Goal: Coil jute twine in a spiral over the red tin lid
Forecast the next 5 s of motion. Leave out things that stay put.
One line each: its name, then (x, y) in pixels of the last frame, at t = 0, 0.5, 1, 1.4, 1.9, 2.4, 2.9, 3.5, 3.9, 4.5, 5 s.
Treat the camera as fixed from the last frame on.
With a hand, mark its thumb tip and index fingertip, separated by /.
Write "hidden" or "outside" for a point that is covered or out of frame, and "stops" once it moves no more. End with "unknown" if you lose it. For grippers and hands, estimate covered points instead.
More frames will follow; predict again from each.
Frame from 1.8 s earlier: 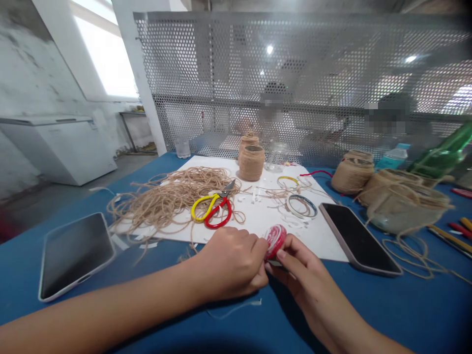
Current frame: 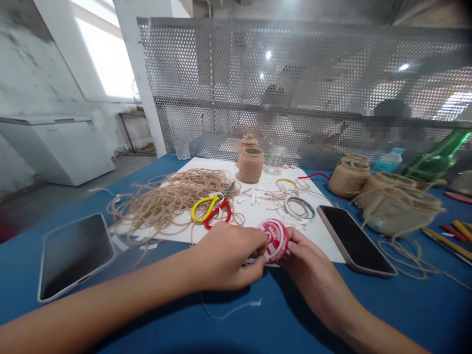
left hand: (260, 259)/(258, 259) (260, 257)/(258, 257) (259, 252)/(255, 256) (256, 253)/(255, 257) (257, 254)/(258, 252) (255, 255)/(255, 258) (258, 257)/(255, 256) (253, 255)/(254, 258) (248, 239)/(247, 240) (231, 213)/(227, 217) (258, 254)/(255, 252)
right hand: (284, 236)/(276, 243) (284, 241)/(276, 249) (283, 238)/(273, 242) (281, 242)/(271, 243) (281, 240)/(272, 244) (279, 242)/(271, 248) (281, 240)/(274, 245) (279, 242)/(274, 250) (284, 241)/(275, 250) (293, 231)/(285, 231) (286, 234)/(278, 236)

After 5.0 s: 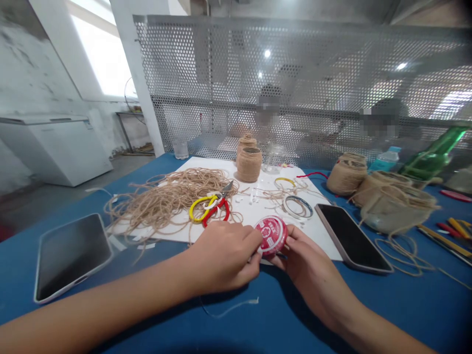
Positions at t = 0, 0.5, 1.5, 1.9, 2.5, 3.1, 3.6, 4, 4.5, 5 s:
red tin lid: (271, 236) (272, 239) (270, 241) (267, 243) (278, 242) (276, 249) (276, 248) (278, 241) (279, 236) (279, 236)
left hand: (255, 253)/(252, 251) (256, 251)/(254, 255) (251, 251)/(252, 255) (239, 228)/(236, 230) (226, 203)/(226, 204) (262, 226)/(254, 237) (261, 228)/(258, 239) (242, 224)/(247, 224) (243, 210)/(243, 211) (251, 202)/(250, 195)
right hand: (283, 233)/(274, 235) (283, 235)/(274, 232) (279, 239)/(270, 234) (283, 238)/(272, 229) (299, 232)/(292, 225) (298, 238)/(292, 234) (299, 223)/(289, 235) unknown

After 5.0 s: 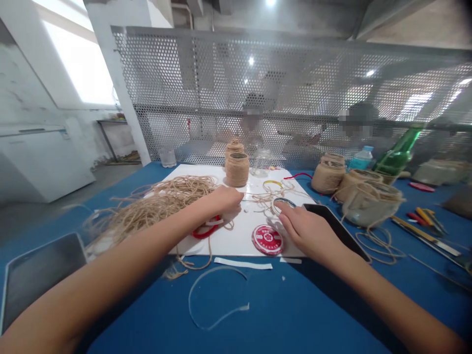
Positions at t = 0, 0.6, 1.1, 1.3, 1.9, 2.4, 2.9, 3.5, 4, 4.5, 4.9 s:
curled white tape backing: hidden hidden hidden hidden (243, 200) (273, 191) (286, 173) (288, 201) (293, 213) stops
left hand: (241, 207)/(239, 200) (248, 201)/(248, 193) unknown
right hand: (282, 216)/(276, 205) (280, 215)/(274, 207) (278, 217)/(272, 210) (275, 216)/(270, 209) (246, 216)/(245, 208) (266, 170)/(266, 166) (288, 150)/(291, 156) (287, 179)/(292, 183) (292, 189)/(297, 195) (292, 192)/(297, 198) (292, 193)/(297, 199)

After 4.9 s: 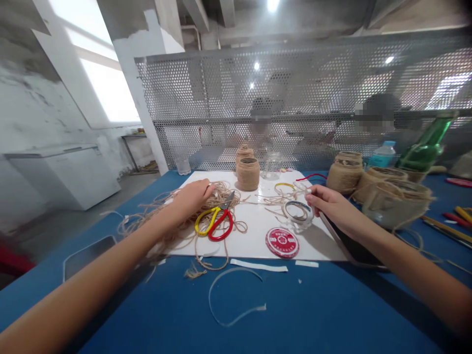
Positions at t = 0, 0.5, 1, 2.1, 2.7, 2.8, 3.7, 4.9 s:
flat white paper strip: (258, 265) (258, 265) (258, 265) (258, 265) (258, 265) (258, 265) (258, 265) (270, 274)
curved translucent strip: (209, 294) (209, 294) (209, 294) (209, 294) (209, 294) (209, 294) (209, 294) (231, 315)
left hand: (214, 186)/(208, 191) (215, 200)/(211, 206) (215, 196)/(210, 203) (202, 226)/(203, 224) (197, 217)/(191, 227) (212, 236)/(200, 244) (235, 250)/(237, 248) (251, 281)/(250, 282)
right hand: (304, 195)/(309, 201) (304, 196)/(310, 202) (303, 197)/(309, 203) (300, 202)/(303, 206) (302, 201)/(305, 205) (301, 201)/(305, 206) (301, 204)/(303, 207) (301, 206)/(305, 210)

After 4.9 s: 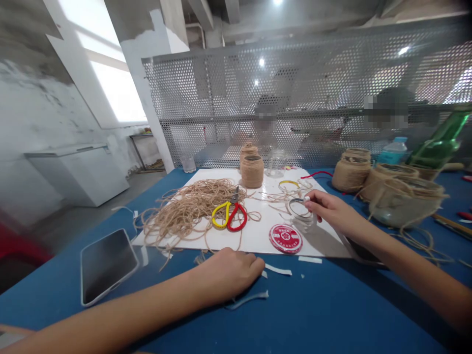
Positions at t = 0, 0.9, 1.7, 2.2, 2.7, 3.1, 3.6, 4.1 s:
curled white tape backing: (308, 215) (310, 180) (313, 186) (299, 201) (313, 198) (308, 199) (301, 205) (301, 205)
small white paper scrap: hidden (224, 264) (224, 264) (224, 264) (224, 264) (224, 264) (224, 264) (214, 273)
left hand: (254, 274)/(253, 275) (301, 176)/(295, 178) unknown
right hand: (304, 202)/(308, 207) (309, 179)/(311, 175) (317, 188)/(314, 186) (287, 207)/(285, 198) (314, 189)/(316, 183) (316, 181)/(321, 184) (273, 256)/(265, 257) (221, 281)/(223, 285)

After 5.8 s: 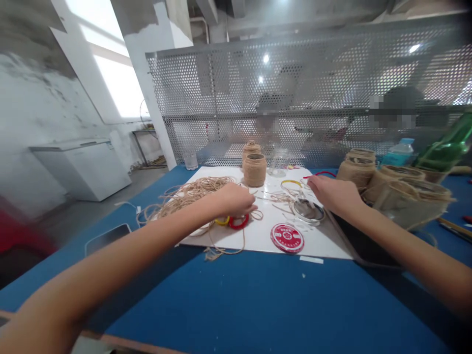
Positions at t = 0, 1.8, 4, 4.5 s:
yellow and red scissors: (233, 218) (211, 198) (193, 199) (193, 199)
pile of jute twine: (192, 195) (192, 195) (184, 201) (181, 201)
left hand: (255, 208)/(243, 209) (214, 196)/(213, 194) (229, 199)/(229, 190) (233, 175)/(232, 171)
right hand: (311, 185)/(310, 186) (275, 164)/(277, 165) unknown

